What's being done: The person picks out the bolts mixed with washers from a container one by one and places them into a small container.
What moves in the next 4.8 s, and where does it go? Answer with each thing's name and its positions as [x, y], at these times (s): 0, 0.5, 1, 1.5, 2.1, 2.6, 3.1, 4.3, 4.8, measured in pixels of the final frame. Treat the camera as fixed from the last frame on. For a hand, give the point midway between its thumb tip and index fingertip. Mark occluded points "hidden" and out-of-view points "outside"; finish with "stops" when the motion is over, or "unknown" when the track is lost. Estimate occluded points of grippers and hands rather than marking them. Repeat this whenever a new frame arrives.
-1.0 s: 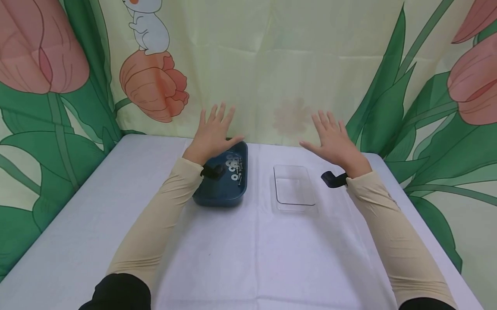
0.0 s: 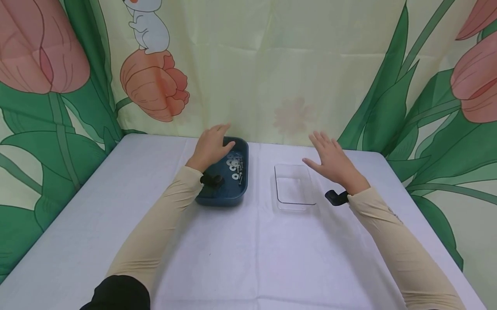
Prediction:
left hand: [234, 134] [234, 140] [236, 145] [237, 150] [238, 151] [238, 156] [241, 165] [238, 171] [238, 172]
right hand: [310, 148] [313, 156] [313, 164] [313, 174] [311, 178] stops

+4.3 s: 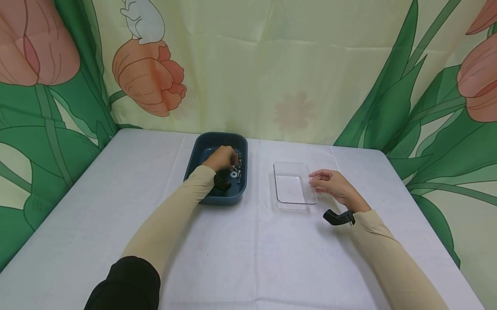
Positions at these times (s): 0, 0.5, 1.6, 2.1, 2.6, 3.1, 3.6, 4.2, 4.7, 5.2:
small silver bolt: hidden hidden [234, 166] [233, 165] [234, 162] [237, 161] [242, 161] [252, 163] [259, 163] [268, 165]
left hand: [237, 168] [237, 169] [235, 166] [235, 164] [235, 164] [237, 163] [242, 163] [252, 165] [259, 166] [269, 167]

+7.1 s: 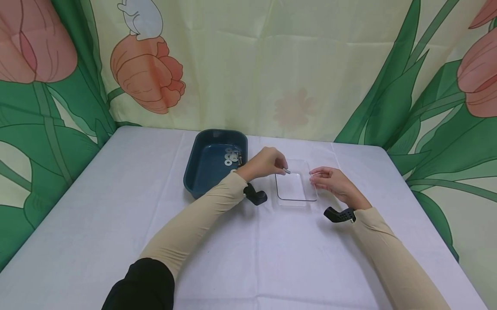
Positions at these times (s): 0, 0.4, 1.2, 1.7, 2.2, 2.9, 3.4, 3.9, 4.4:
small silver bolt: [287, 171] [290, 174] [289, 179] [288, 180] [296, 201] stops
left hand: [289, 173] [293, 175] [295, 178] [295, 178] [295, 177] [294, 177] [295, 177] [290, 174] [279, 169]

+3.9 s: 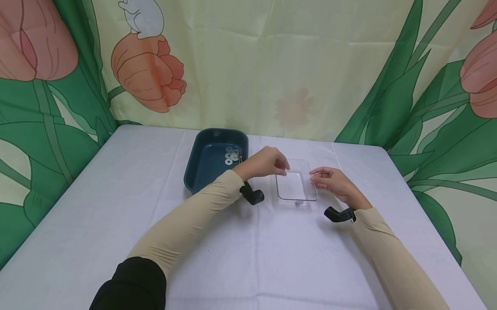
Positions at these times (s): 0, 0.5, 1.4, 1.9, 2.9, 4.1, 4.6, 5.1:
left hand: [290, 174] [279, 169] [260, 157] [252, 156] [243, 164] [242, 170] stops

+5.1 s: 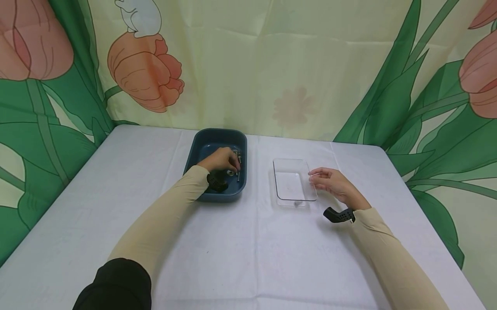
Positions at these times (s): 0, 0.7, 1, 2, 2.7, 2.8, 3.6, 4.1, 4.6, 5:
small silver bolt: hidden [234, 171] [234, 171] [234, 170] [236, 168] [236, 167] [239, 154] [239, 146] stops
left hand: [240, 171] [237, 171] [237, 171] [235, 172] [237, 169] [237, 168] [240, 155] [240, 148] stops

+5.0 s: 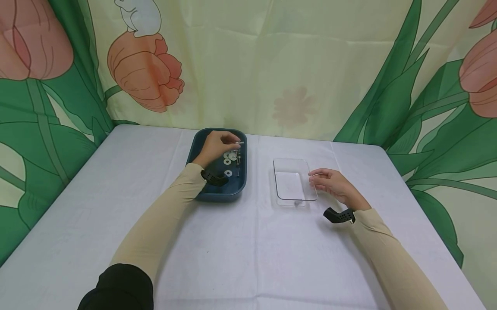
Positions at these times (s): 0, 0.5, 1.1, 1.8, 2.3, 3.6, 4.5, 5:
small silver bolt: [240, 143] [246, 141] [256, 142] [273, 151] [281, 158] [289, 173] [282, 191] [282, 191]
left hand: [242, 144] [247, 142] [257, 144] [274, 152] [282, 159] [292, 172] stops

